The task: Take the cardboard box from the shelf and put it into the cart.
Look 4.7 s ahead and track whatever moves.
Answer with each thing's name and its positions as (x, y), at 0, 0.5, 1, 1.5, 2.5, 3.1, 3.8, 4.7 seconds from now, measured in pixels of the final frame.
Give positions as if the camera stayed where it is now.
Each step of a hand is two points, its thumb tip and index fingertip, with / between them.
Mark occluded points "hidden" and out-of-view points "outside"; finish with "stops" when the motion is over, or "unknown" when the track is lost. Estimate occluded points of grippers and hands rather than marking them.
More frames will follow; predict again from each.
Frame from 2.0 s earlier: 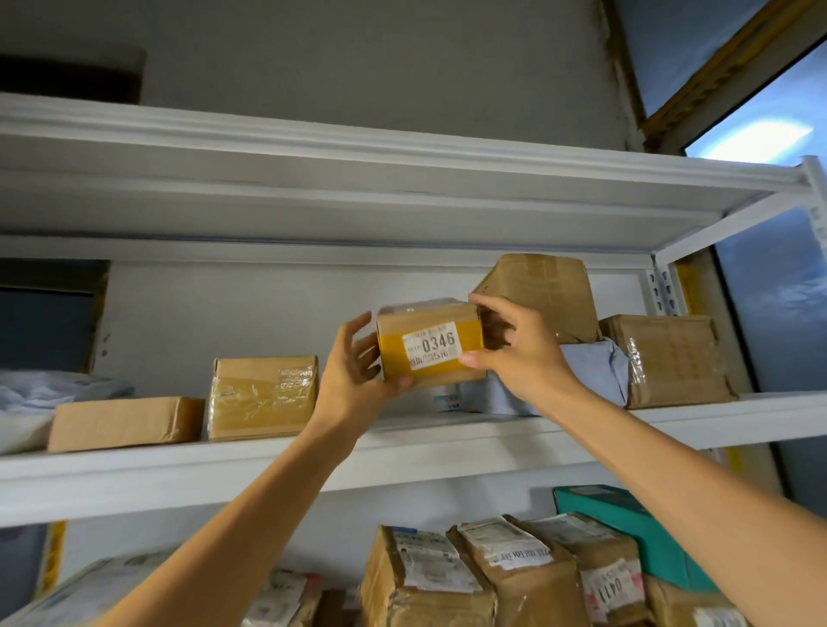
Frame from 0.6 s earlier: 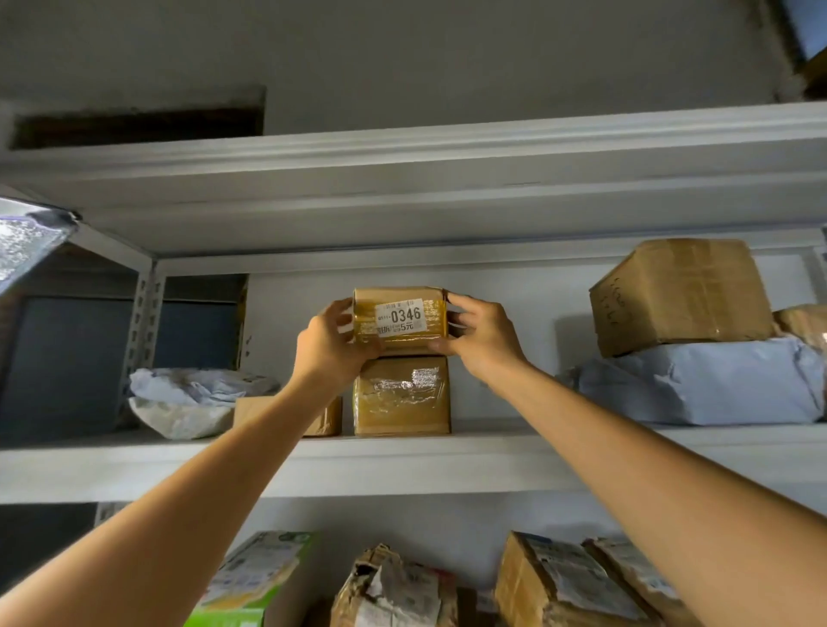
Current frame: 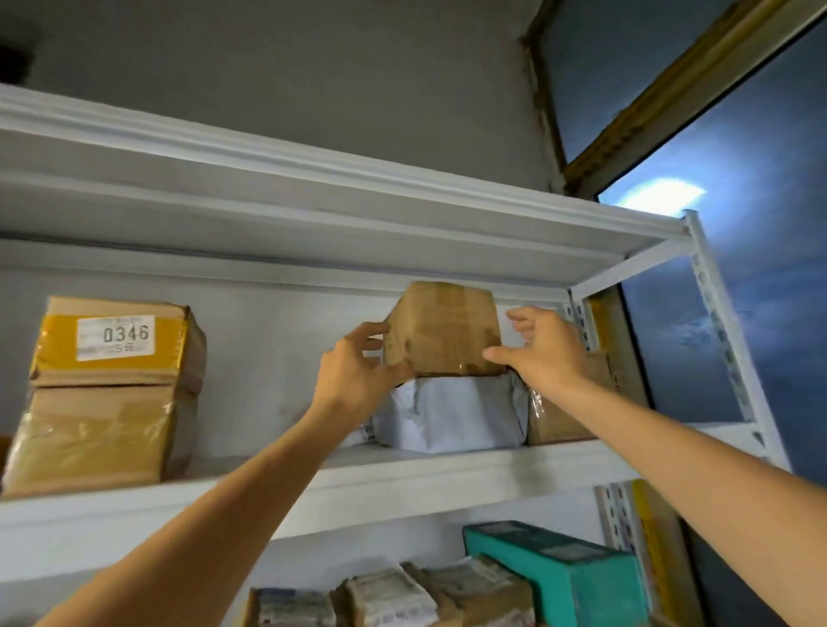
square cardboard box with handwritten white label: (443, 331) (443, 330) (459, 322) (445, 366) (452, 346) (431, 353) (364, 367) (475, 323)
left hand: (414, 362)/(395, 325) (439, 332)/(396, 291) (439, 276)/(420, 295) (414, 401)/(401, 347) (420, 338)/(403, 298) (413, 400)/(370, 299) (287, 343)/(308, 352) (415, 364)/(411, 277)
right hand: (477, 354)/(505, 314) (460, 350)/(472, 318) (478, 292)/(506, 300) (484, 394)/(484, 335) (523, 403)/(496, 318) (489, 311)/(475, 324) (433, 441)/(427, 291) (544, 343)/(507, 316)

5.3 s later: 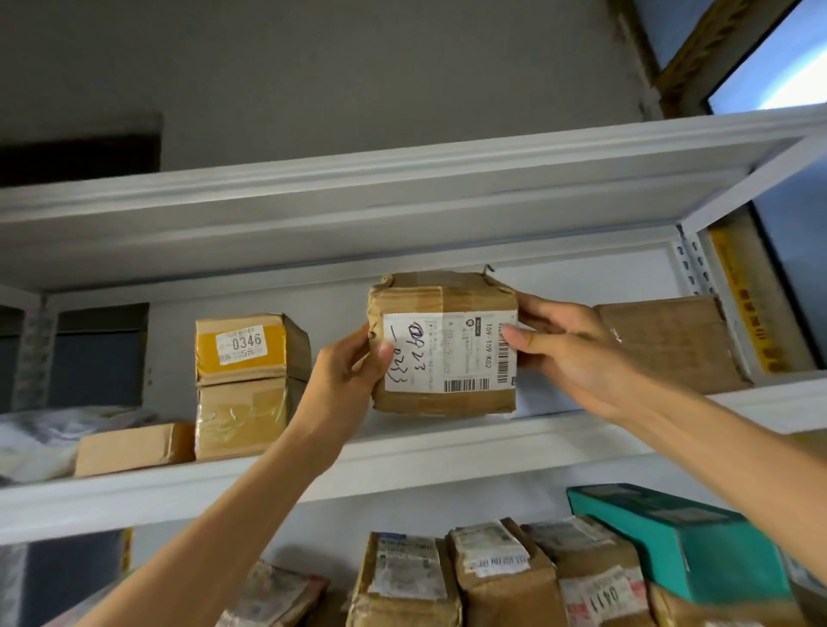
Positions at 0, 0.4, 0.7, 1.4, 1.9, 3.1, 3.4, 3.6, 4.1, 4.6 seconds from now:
square cardboard box with handwritten white label: (443, 344) (382, 381) (360, 389) (361, 390) (374, 389) (374, 389) (374, 389) (374, 389) (374, 389) hidden
gray-blue plastic mailer package: (543, 394) (543, 394) (543, 394) (543, 394) (541, 384) (617, 385) (697, 366) (688, 353) (707, 277) outside
left hand: (390, 341)/(408, 331) (355, 387)/(357, 373) (337, 396)/(329, 379) (349, 408)/(322, 361) (507, 381)/(469, 343) (498, 321)/(481, 358) (532, 401)/(501, 361) (549, 442)/(531, 396) (616, 443)/(577, 375) outside
right hand: (502, 340)/(487, 299) (408, 401)/(409, 350) (384, 405)/(389, 352) (409, 404)/(426, 363) (561, 381)/(575, 348) (552, 330)/(567, 346) (611, 413)/(597, 361) (619, 451)/(591, 392) (683, 423)/(662, 342) outside

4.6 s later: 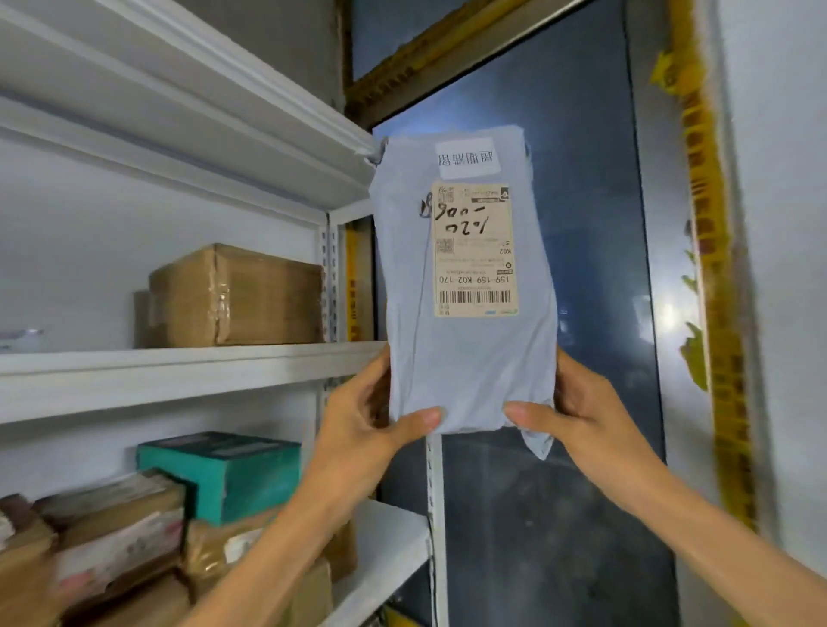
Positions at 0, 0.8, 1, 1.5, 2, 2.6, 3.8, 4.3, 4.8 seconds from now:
gray-blue plastic mailer package: (465, 282) outside outside hidden hidden hidden hidden hidden hidden
left hand: (444, 417)/(422, 344) outside outside unknown
right hand: (507, 406)/(505, 349) outside unknown

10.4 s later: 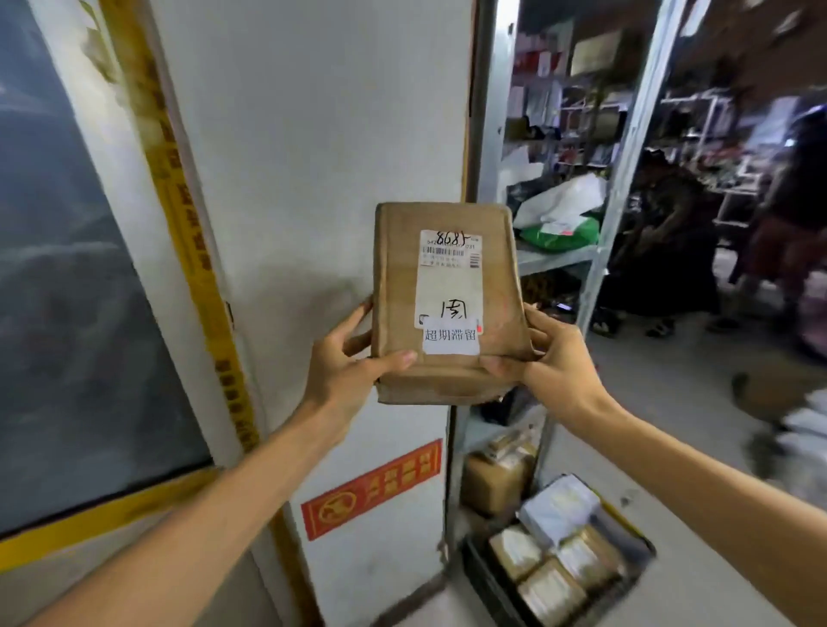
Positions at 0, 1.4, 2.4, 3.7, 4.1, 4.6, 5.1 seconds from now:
long cardboard box marked 8685: (448, 301) (625, 498) (605, 548) (631, 462) hidden hidden hidden
left hand: (416, 359)/(374, 293) (598, 491)/(599, 471) (575, 538)/(583, 522) (551, 371)/(544, 362) (315, 380)/(303, 365) unknown
right hand: (481, 367)/(493, 306) (621, 511)/(644, 510) (599, 562)/(618, 562) (595, 378)/(601, 371) (389, 371)/(381, 345) outside unknown

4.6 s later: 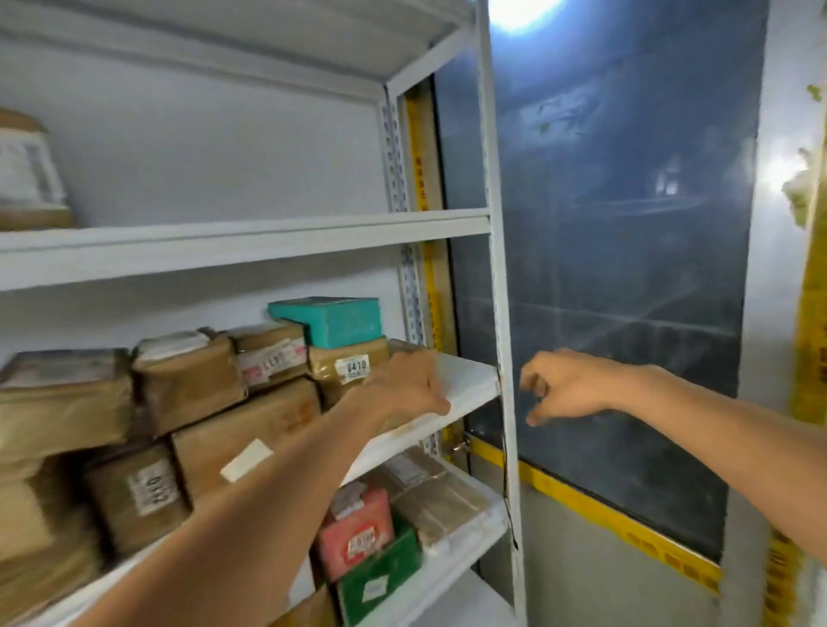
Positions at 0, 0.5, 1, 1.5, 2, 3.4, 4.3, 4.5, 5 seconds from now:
green and white cracker box: hidden outside outside outside outside outside (154, 376) (385, 366) outside
left hand: (449, 407)/(439, 389) outside outside outside outside unknown
right hand: (523, 425)/(520, 395) outside/(29, 561) outside outside outside outside (123, 528)/(181, 383) (393, 495)/(417, 376) outside

